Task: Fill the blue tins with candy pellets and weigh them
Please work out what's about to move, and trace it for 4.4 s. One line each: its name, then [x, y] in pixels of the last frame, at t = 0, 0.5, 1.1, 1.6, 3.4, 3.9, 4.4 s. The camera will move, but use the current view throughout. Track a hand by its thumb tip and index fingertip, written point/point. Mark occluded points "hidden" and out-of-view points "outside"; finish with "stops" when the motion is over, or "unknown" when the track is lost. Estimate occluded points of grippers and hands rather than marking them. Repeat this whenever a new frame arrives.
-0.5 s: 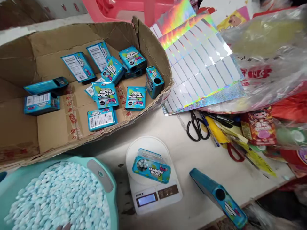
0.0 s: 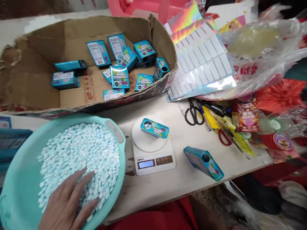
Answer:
blue candy tin: [154, 128] [154, 128] [148, 133] [87, 165] [154, 145] stops
left hand: [92, 198]/[94, 173] [88, 195]/[91, 183] [54, 216]/[70, 188] [20, 191]/[46, 178] outside outside outside

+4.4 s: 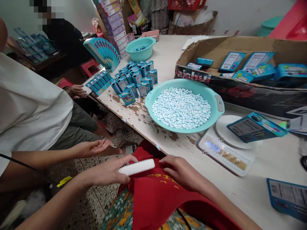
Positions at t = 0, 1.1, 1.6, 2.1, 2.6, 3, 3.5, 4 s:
white power bank: [137, 168] [145, 162] [146, 159] [150, 158] stops
right hand: [164, 168]/[157, 165] [151, 157]/[150, 159] [152, 156]/[153, 156] [159, 166]/[160, 163] [217, 177]/[213, 180] [240, 175]/[234, 174] [248, 164]/[246, 162] [260, 127]/[283, 125]

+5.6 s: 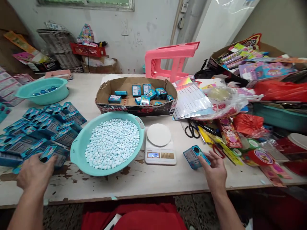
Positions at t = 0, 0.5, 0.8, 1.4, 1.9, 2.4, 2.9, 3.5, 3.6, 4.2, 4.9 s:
blue candy tin: [196, 158] [194, 150] [160, 138] [119, 134] [120, 136] [120, 134] [121, 133] [120, 134] [120, 135] [124, 135] [156, 124]
handful of candy pellets: hidden hidden hidden [102, 125] [108, 126] [109, 127] [107, 126] [107, 127] [109, 127] hidden hidden
left hand: [62, 152]/[54, 147] [121, 152]/[124, 140] [121, 136]/[121, 135] [98, 112]/[98, 118] [108, 112]/[104, 116] [110, 111]/[105, 116] [106, 110]/[105, 116] [108, 110]/[105, 117] [108, 110]/[106, 117] [111, 126]/[113, 127] [111, 144]/[110, 139]
right hand: [200, 156]/[212, 151] [192, 150]/[198, 147] [161, 141]/[165, 131] [114, 140]/[118, 130] [115, 141]/[120, 131] [116, 140]/[120, 130] [116, 139]/[120, 130] [116, 139]/[120, 129] [116, 140]/[119, 130] [123, 139]/[126, 129] [156, 125]/[161, 118]

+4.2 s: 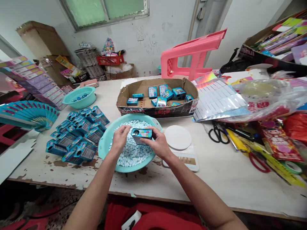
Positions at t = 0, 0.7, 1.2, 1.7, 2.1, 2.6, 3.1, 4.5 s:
blue candy tin: [142, 135] [174, 126] [180, 134] stops
left hand: [130, 127]/[132, 128] [130, 144]/[129, 139] stops
right hand: [141, 139]/[144, 130] [174, 127]/[179, 120] [180, 135]/[184, 129] [203, 135]/[205, 130] [205, 140]/[206, 137] [202, 141]/[205, 138] [201, 143]/[203, 140] unknown

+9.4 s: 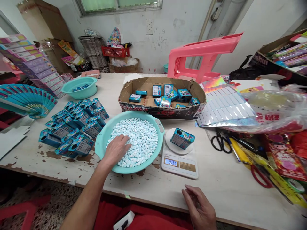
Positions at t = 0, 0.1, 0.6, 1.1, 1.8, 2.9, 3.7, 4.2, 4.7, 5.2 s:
right hand: [185, 193]/[185, 188] [185, 193]/[185, 188] [182, 192]/[183, 188] [181, 191]/[181, 186] stops

